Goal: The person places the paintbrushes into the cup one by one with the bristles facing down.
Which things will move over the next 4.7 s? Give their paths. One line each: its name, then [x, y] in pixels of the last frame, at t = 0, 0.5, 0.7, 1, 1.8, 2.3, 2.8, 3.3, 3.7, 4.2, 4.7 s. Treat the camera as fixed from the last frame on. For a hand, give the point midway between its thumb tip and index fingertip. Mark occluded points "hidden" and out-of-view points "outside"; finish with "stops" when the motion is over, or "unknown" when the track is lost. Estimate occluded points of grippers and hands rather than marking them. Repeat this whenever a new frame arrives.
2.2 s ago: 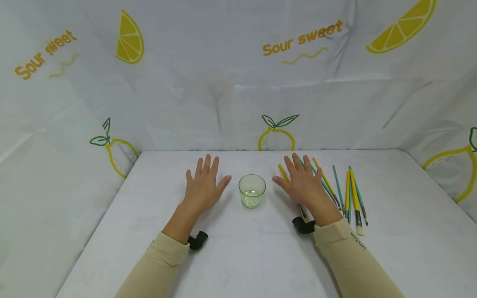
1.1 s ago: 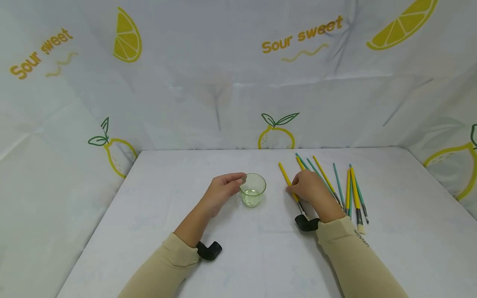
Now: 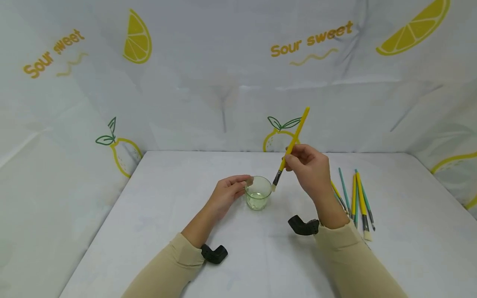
yellow flat paintbrush: [291, 149] [263, 167] [260, 168] stops
yellow flat paintbrush: [316, 189] [316, 189] [316, 189] [316, 189] [316, 189] [316, 189] [316, 189] [316, 189] [315, 187] [310, 174] [303, 154]
right hand: [292, 154] [267, 169] [265, 172] [264, 174] [270, 168] [305, 156] [319, 175] [319, 185] [320, 183] [316, 167] [307, 151]

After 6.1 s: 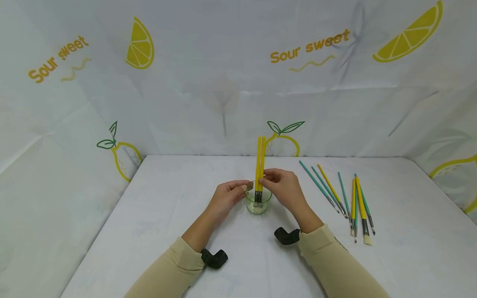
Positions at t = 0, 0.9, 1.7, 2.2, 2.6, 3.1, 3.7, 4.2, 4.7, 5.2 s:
teal thin paintbrush: [319, 186] [319, 186] [319, 186] [319, 186] [314, 182] [310, 181] [313, 170] [307, 163] [300, 153] [281, 163]
right hand: [266, 177] [269, 173] [310, 164] [322, 180] [322, 185] [318, 180] [316, 166] [312, 163] [304, 154] [286, 162]

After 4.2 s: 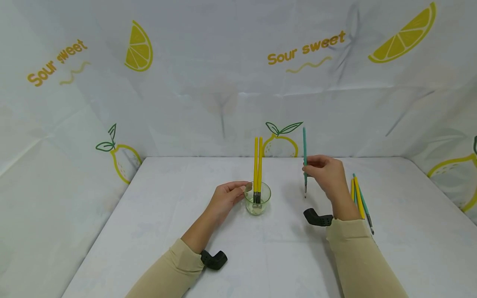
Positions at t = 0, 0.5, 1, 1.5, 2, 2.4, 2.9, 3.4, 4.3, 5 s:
teal thin paintbrush: [305, 163] [297, 154] [279, 163] [269, 169] [265, 174] stops
teal thin paintbrush: [328, 193] [328, 193] [328, 193] [328, 193] [328, 193] [328, 193] [328, 193] [325, 188] [320, 182] [318, 182]
right hand: [311, 163] [302, 155] [284, 162] [272, 173] [270, 176] [269, 179] [271, 177] [302, 173] [330, 190] [329, 188]

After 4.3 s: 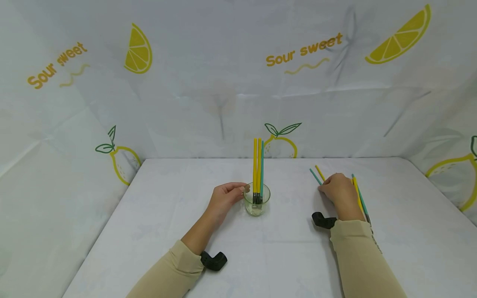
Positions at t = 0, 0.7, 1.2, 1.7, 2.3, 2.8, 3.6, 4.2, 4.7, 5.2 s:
teal thin paintbrush: [319, 182] [317, 182] [316, 178] [304, 169] [298, 159] [288, 158] [272, 167] [265, 177] [261, 177] [259, 177]
right hand: [329, 190] [328, 188] [318, 174] [308, 166] [303, 157] [294, 157] [275, 170] [270, 176] [266, 182] [265, 185]

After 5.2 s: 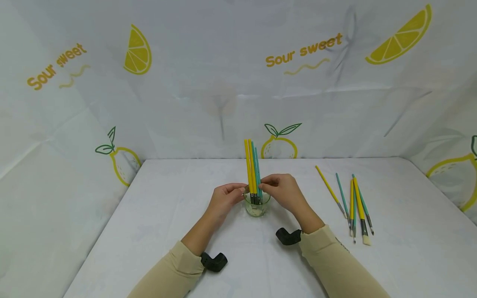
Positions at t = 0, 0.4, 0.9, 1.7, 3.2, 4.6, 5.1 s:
yellow thin paintbrush: [332, 194] [332, 194] [332, 194] [326, 187] [289, 161] [264, 176] [262, 176]
right hand: [265, 185] [266, 184] [286, 175] [335, 190] [292, 164] [268, 179] [266, 181]

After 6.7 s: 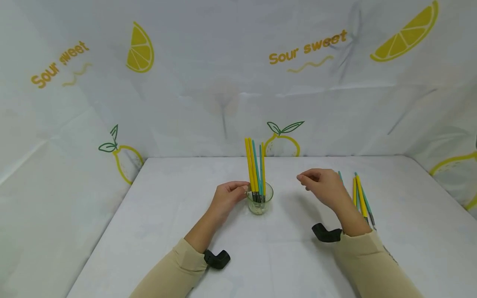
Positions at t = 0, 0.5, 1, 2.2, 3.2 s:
yellow wide paintbrush: [364, 209] [364, 209] [362, 208] [353, 185] [290, 151]
right hand: [305, 178] [368, 191] [372, 207] [358, 187] [290, 161]

